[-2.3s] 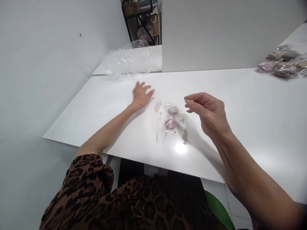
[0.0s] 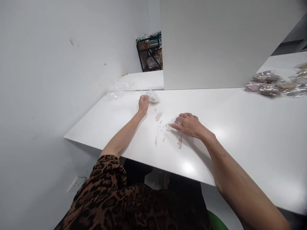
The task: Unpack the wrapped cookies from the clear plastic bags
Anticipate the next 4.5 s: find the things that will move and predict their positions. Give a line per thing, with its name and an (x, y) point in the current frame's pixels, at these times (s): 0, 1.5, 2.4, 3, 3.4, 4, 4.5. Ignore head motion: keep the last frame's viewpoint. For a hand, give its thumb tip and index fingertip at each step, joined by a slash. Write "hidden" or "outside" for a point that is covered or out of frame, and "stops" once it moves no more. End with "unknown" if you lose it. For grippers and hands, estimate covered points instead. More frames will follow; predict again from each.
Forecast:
wrapped pink cookie: (177, 126) (185, 128) stops
wrapped round brown cookie: (178, 123) (186, 127) stops
clear plastic bag: (152, 97) (174, 117) (172, 116) (164, 120) (142, 122) (146, 117) (157, 105)
wrapped round golden cookie: hidden (163, 128) (163, 128) (154, 116) (142, 125) (151, 127) (157, 129)
wrapped square dark brown cookie: hidden (174, 124) (174, 124) (165, 112) (146, 123) (152, 123) (169, 123)
left hand: (149, 95)/(148, 97) (161, 123)/(152, 116) (145, 112)/(140, 98) (153, 101)/(146, 105) (127, 80)/(128, 92) (131, 48)/(142, 63) outside/(149, 29)
right hand: (171, 124)/(175, 124) (194, 99)/(193, 104) (202, 98)/(202, 107) (212, 94)/(206, 96) (197, 100)/(194, 100) (166, 126)/(169, 102) (198, 96)/(195, 100)

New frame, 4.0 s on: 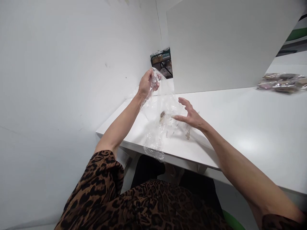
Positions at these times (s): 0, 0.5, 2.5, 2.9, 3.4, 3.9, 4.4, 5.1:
wrapped pink cookie: (192, 122) (192, 122) (192, 122) (192, 122) (192, 122) (195, 120) (195, 119) (205, 109)
wrapped round brown cookie: (193, 121) (193, 121) (193, 121) (193, 121) (193, 121) (196, 119) (196, 117) (205, 108)
clear plastic bag: (158, 112) (166, 100) (170, 97) (151, 88) (143, 93) stops
wrapped round golden cookie: (162, 122) (168, 124) (168, 124) (168, 124) (168, 124) (170, 123) (184, 116) (189, 113)
wrapped square dark brown cookie: (163, 115) (177, 116) (177, 116) (177, 116) (177, 116) (177, 116) (187, 114) (193, 112)
left hand: (148, 65)/(155, 73) (153, 41)/(160, 54) (161, 98)/(158, 99) (144, 88)/(143, 89) (172, 111)/(170, 111) (174, 127)/(170, 122) (187, 121)/(182, 116) (193, 116)/(190, 113)
right hand: (174, 117)/(177, 100) (198, 93)/(197, 96) (193, 100)/(191, 97) (191, 101)/(188, 98) (188, 106)/(191, 104) (192, 123)/(195, 116) (194, 124)/(197, 118) (203, 114)/(206, 110)

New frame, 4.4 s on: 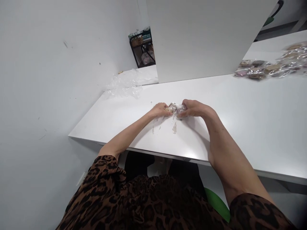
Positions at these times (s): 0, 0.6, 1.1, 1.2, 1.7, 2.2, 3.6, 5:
wrapped pink cookie: (181, 112) (191, 101) (200, 94) (199, 97) (220, 98) (238, 70) hidden hidden
wrapped round brown cookie: (182, 110) (191, 99) (201, 92) (200, 95) (222, 97) (240, 69) hidden hidden
wrapped round golden cookie: (169, 109) (174, 105) (181, 107) (180, 108) (172, 109) (174, 107) (248, 65) hidden
wrapped square dark brown cookie: (173, 107) (179, 105) (182, 108) (181, 110) (170, 111) (172, 107) (249, 67) hidden
clear plastic bag: hidden hidden hidden hidden hidden hidden (148, 82) (145, 108)
left hand: (173, 114)/(168, 109) (179, 108)/(175, 105) (186, 110)/(183, 106) (187, 113)/(183, 106) (178, 106)/(174, 103) (177, 105)/(175, 103) (175, 103)/(183, 104) (165, 99)/(160, 92)
right hand: (180, 116)/(183, 110) (189, 105)/(191, 100) (198, 98)/(200, 94) (198, 99)/(199, 96) (219, 94)/(226, 95) (232, 73)/(240, 71) (253, 60)/(249, 64) unknown

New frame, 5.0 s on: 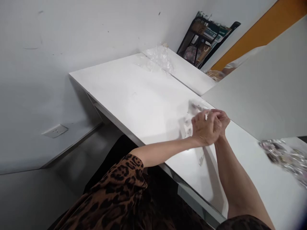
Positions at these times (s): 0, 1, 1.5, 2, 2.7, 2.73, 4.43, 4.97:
clear plastic bag: (193, 118) (221, 133) (223, 131) (223, 132) (219, 136) (220, 135) (189, 130) (225, 133)
left hand: (220, 126)/(218, 115) (217, 125)/(214, 121) (197, 111)/(202, 118) (215, 116)/(209, 121) (218, 133)/(212, 133) (216, 131)/(211, 132) (189, 105)/(194, 108) (217, 112)/(216, 117)

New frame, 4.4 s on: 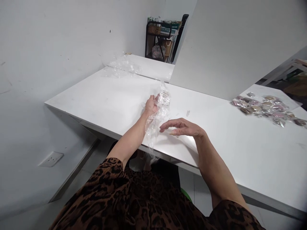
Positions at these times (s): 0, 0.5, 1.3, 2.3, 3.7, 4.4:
clear plastic bag: (158, 114) (177, 103) (178, 117) (184, 130) (229, 107) (218, 139)
wrapped square brown cookie: hidden hidden (187, 114) (174, 121) stops
left hand: (154, 94)/(156, 95) (168, 90)/(169, 94) (162, 93)/(165, 98) (180, 87)/(179, 92) (237, 47)/(232, 56) (176, 122)/(171, 98)
right hand: (169, 130)/(162, 126) (180, 107)/(185, 104) unknown

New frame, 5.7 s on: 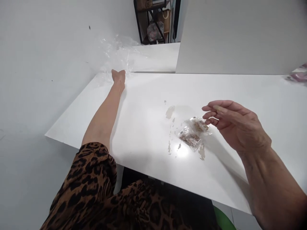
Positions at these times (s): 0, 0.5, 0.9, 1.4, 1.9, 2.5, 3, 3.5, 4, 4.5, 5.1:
clear plastic bag: (118, 57) (113, 69) stops
wrapped square brown cookie: (190, 139) (192, 140) (202, 142) (215, 124) (215, 115) (306, 112) hidden hidden hidden hidden hidden
wrapped tan cookie: (200, 127) (201, 121) (210, 117) (222, 120) (216, 111) (306, 107) hidden hidden hidden hidden hidden
clear plastic bag of cookies: hidden hidden hidden (169, 73) (169, 73) (169, 73) (169, 73) (170, 77) (186, 80) (187, 102) (195, 105)
left hand: (123, 64)/(121, 64) (200, 142)/(186, 132) (205, 145)/(198, 133) (219, 124)/(202, 113) (192, 108)/(188, 109) (196, 109)/(193, 107) (195, 111)/(193, 108) (188, 106)/(188, 104) unknown
right hand: (216, 110)/(211, 108) (195, 126)/(199, 115) (203, 122)/(210, 121) (211, 123)/(216, 122) (210, 114)/(215, 112) (303, 94)/outside (257, 98)/(263, 95) (171, 87)/(175, 74) (190, 81)/(197, 83) (200, 113)/(207, 114) (208, 107)/(212, 100)

